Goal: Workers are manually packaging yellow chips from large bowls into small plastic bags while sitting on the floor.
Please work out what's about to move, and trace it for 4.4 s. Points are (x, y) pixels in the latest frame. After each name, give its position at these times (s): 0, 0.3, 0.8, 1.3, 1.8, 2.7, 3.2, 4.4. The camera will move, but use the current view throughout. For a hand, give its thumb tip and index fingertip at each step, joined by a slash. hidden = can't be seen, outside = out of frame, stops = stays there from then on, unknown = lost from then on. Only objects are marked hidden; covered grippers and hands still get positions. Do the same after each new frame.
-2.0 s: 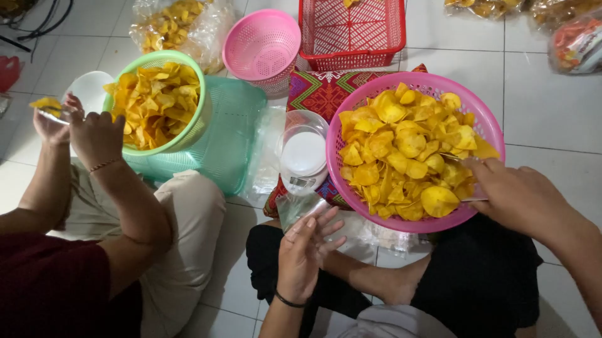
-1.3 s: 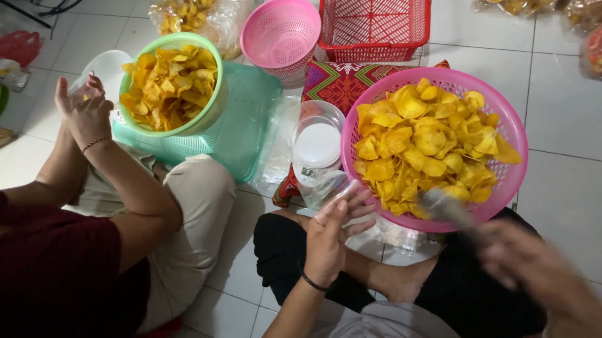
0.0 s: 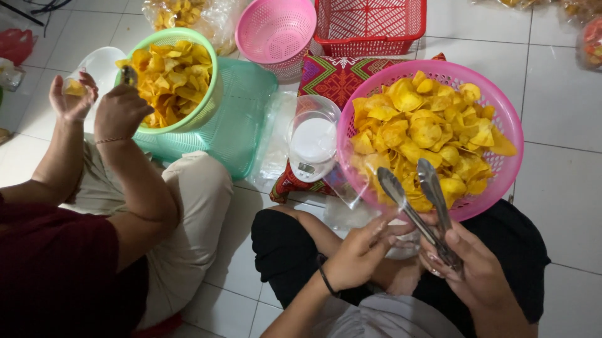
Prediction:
metal tongs: (425, 216) (410, 228) (402, 224) (413, 223) (378, 241) (397, 225) (381, 234) (405, 235)
small clear plastic bag: (369, 183) (376, 183) (340, 179) (349, 196) (313, 225) (342, 211) (340, 206) (358, 195)
left hand: (388, 241)/(400, 208) (384, 245)/(398, 236) (363, 222)/(369, 185) (385, 297)/(388, 295) (388, 301)/(389, 300) (369, 277)/(368, 265) (330, 192)/(354, 176) (398, 230)/(404, 218)
right hand: (449, 234)/(419, 217) (434, 241)/(403, 227) (422, 239)/(404, 232) (435, 243)/(419, 235) (402, 259)/(392, 252) (419, 243)/(406, 238) (405, 252)/(391, 244) (424, 252)/(405, 241)

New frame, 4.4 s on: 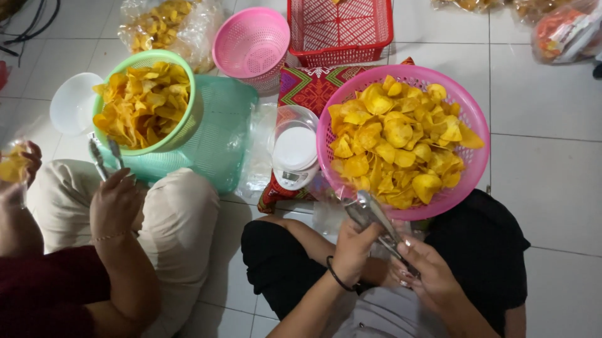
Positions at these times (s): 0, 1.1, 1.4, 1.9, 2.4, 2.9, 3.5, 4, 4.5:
metal tongs: (386, 233) (475, 207) (458, 200) (457, 195) (473, 209) (491, 198) (514, 211) (478, 237) (463, 237)
small clear plastic bag: (339, 197) (273, 201) (278, 199) (286, 200) (287, 197) (288, 197) (292, 192) (303, 185) (310, 186)
round yellow chip: (426, 186) (426, 186) (426, 186) (426, 186) (426, 186) (419, 185) (426, 181) (378, 215) (368, 213)
left hand: (378, 228)/(383, 216) (295, 189)/(297, 179) (300, 188)/(301, 179) (306, 189)/(312, 174) (308, 189)/(312, 177) (309, 187)/(313, 175) (313, 182)/(316, 172) (322, 179)/(324, 172) (335, 181)/(335, 169)
right hand: (404, 247)/(386, 239) (467, 242)/(495, 204) (453, 231)/(479, 191) (449, 217)/(475, 186) (461, 221)/(476, 195) (482, 216)/(497, 186) (512, 216)/(523, 202) (484, 246)/(490, 228) (466, 248)/(473, 228)

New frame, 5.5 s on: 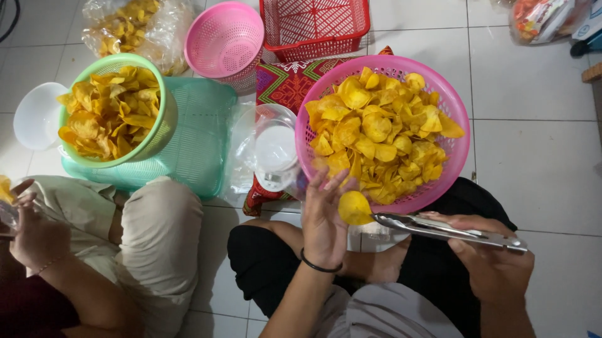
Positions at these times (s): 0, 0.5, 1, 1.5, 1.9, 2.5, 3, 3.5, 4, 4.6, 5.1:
metal tongs: (451, 232) (435, 220) (446, 227) (448, 233) (504, 244) (460, 239) (470, 238) (505, 238) (486, 238) (494, 239) (508, 236)
small clear plastic bag: (301, 186) (339, 193) (349, 200) (370, 204) (402, 208) (392, 211) (396, 218) (415, 220) (392, 213) (401, 220) (405, 217)
round yellow chip: (355, 208) (348, 195) (354, 199) (352, 200) (385, 207) (358, 198) (359, 211) (387, 219) (352, 201) (341, 208) (343, 210)
left hand: (326, 189)/(326, 168) (361, 201)/(371, 192) (353, 203)/(365, 193) (371, 214)/(394, 212) (349, 214)/(367, 201) (370, 216)/(384, 202) (358, 208)/(378, 205) (344, 220)/(375, 210) (375, 210)/(383, 208) (361, 208)/(377, 204) (358, 211)/(368, 205)
right hand: (452, 244)/(458, 226) (443, 234)/(447, 218) (445, 243)/(455, 218) (444, 248)/(448, 227) (492, 265)/(488, 240) (454, 252)/(458, 234) (465, 253)/(469, 235) (501, 251)/(508, 232) (477, 254)/(487, 234) (498, 249)/(504, 231) (517, 247)/(518, 227)

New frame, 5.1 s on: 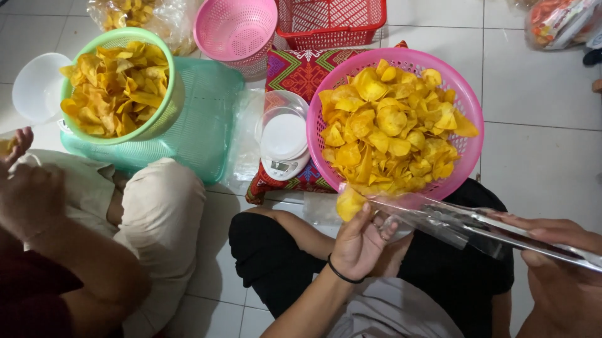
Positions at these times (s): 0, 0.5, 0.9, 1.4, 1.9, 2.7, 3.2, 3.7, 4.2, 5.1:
metal tongs: (522, 241) (521, 263) (531, 252) (516, 241) (487, 247) (520, 186) (478, 174) (518, 168) (516, 153) (532, 182)
small clear plastic bag: (414, 216) (418, 228) (423, 239) (399, 215) (396, 223) (340, 207) (338, 211) stops
round yellow chip: (351, 205) (372, 194) (370, 240) (351, 230) (349, 234) (312, 224) stops
pointed yellow chip: (466, 127) (466, 127) (466, 127) (466, 127) (466, 127) (466, 127) (466, 127) (466, 127) (462, 133) (452, 167)
left hand: (366, 207)/(377, 201) (409, 257)/(385, 201) (384, 239)/(378, 213) (369, 224)/(352, 202) (364, 234)/(348, 204) (328, 222)/(311, 198) stops
right hand: (531, 253)/(535, 232) (522, 275)/(528, 261) (528, 261)/(535, 238) (538, 255)/(543, 232) (486, 264)/(491, 246) (510, 206)/(537, 177) (466, 194)/(495, 161) (502, 178)/(533, 159) (503, 158)/(523, 144) (523, 187)/(543, 172)

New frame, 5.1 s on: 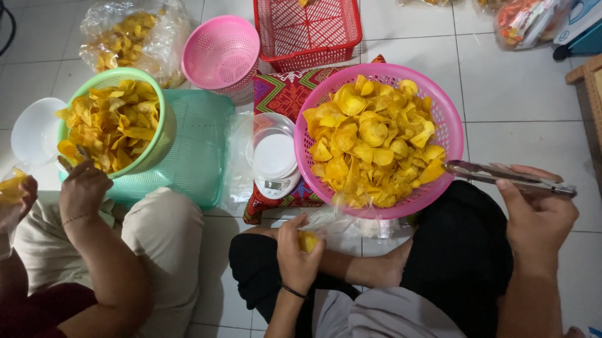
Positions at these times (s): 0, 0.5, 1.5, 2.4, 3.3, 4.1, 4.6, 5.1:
metal tongs: (511, 178) (529, 187) (488, 216) (475, 215) (457, 239) (502, 193) (415, 189) (467, 184)
small clear plastic bag: (331, 223) (333, 219) (357, 209) (385, 217) (384, 241) (302, 224) (296, 221) (302, 216)
round yellow chip: (308, 241) (309, 239) (315, 233) (342, 213) (344, 246) (302, 251) stops
pointed yellow chip: (433, 171) (436, 169) (381, 204) (375, 211) (360, 243) (305, 231) stops
left hand: (322, 238)/(304, 215) (323, 237)/(306, 214) (330, 226)/(312, 205) (322, 226)/(321, 203) (380, 266)/(335, 220) (317, 245)/(288, 224) stops
right hand: (503, 184)/(519, 168) (538, 194)/(553, 179) (482, 220)/(498, 208) (481, 223)/(487, 204) (453, 255)/(459, 229) (486, 203)/(512, 185) (409, 201)/(416, 181) (453, 193)/(474, 176)

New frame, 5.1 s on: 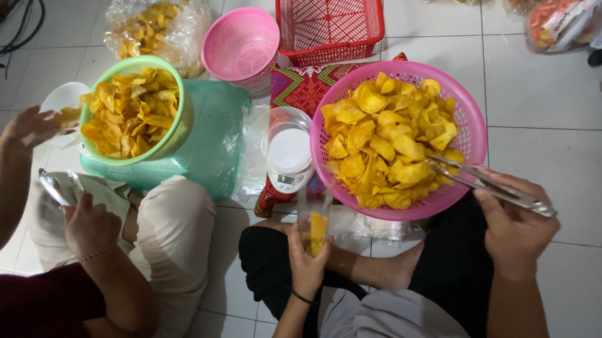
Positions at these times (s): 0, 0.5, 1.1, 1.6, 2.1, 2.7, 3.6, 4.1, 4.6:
metal tongs: (491, 186) (507, 181) (530, 195) (509, 213) (522, 224) (463, 225) (482, 181) (488, 177) (496, 183)
small clear plastic bag: (316, 211) (325, 212) (348, 207) (356, 218) (365, 226) (381, 225) (342, 224) stops
round yellow chip: (315, 247) (319, 245) (318, 243) (328, 246) (329, 248) (341, 247) (310, 252) stops
pointed yellow chip: (319, 225) (325, 225) (331, 224) (344, 229) (348, 234) (347, 241) hidden hidden hidden
large oval yellow chip: (409, 148) (420, 153) (425, 174) (393, 200) (418, 213) (365, 233) (329, 232) stops
left hand: (331, 240)/(302, 218) (337, 242)/(311, 221) (336, 237)/(314, 218) (344, 244)/(324, 218) (346, 248)/(330, 220) (359, 247)/(339, 212) (329, 252)/(310, 224) stops
right hand: (475, 194)/(500, 179) (499, 187)/(520, 173) (560, 212)/(572, 191) (517, 223)/(531, 205) (548, 236)/(554, 213) (456, 238)/(461, 219) (471, 194)/(492, 168) (478, 187)/(499, 170) (481, 198)/(504, 175)

